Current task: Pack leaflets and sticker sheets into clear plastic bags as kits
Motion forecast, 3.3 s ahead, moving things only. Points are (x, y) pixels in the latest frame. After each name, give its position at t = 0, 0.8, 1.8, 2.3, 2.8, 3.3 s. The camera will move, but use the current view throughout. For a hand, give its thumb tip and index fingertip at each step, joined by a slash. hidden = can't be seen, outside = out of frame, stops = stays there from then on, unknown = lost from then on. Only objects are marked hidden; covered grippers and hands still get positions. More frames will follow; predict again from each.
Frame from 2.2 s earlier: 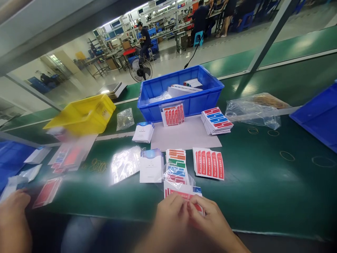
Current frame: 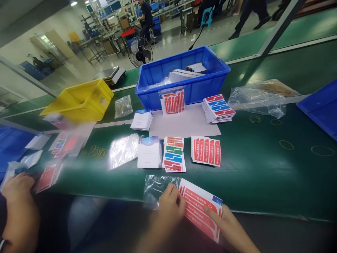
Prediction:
leaflet and sticker sheet bundle: (200, 209) (201, 208) (185, 201) (166, 196) (189, 196) (190, 199)
clear plastic bag: (159, 190) (159, 189) (162, 186) (165, 193) (187, 196) (188, 199)
left hand: (177, 194)/(180, 201) (180, 195)/(183, 200) (178, 195)/(181, 205) (161, 194)/(161, 208) (178, 197)/(179, 187) (181, 196)/(183, 200)
right hand: (201, 205)/(196, 202) (201, 205)/(196, 204) (198, 194)/(191, 182) (183, 227)/(183, 193) (200, 199)/(196, 201) (197, 198)/(191, 198)

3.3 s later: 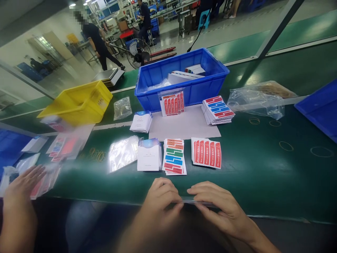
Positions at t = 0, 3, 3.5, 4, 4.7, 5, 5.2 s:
leaflet and sticker sheet bundle: (191, 202) (168, 107) stops
clear plastic bag: (190, 202) (167, 104) stops
white leaflet with blue header: (148, 155) (149, 155) (150, 163) (149, 170) (146, 169) (161, 168) (188, 190)
multicolored sticker sheet: (174, 156) (174, 156) (174, 156) (174, 156) (177, 156) (169, 181) (175, 182)
left hand: (182, 201)/(184, 205) (149, 171)/(151, 163) (145, 178)/(139, 171) (144, 178)/(145, 174) (141, 179)/(140, 169) (154, 177)/(159, 169) (168, 183)/(170, 174)

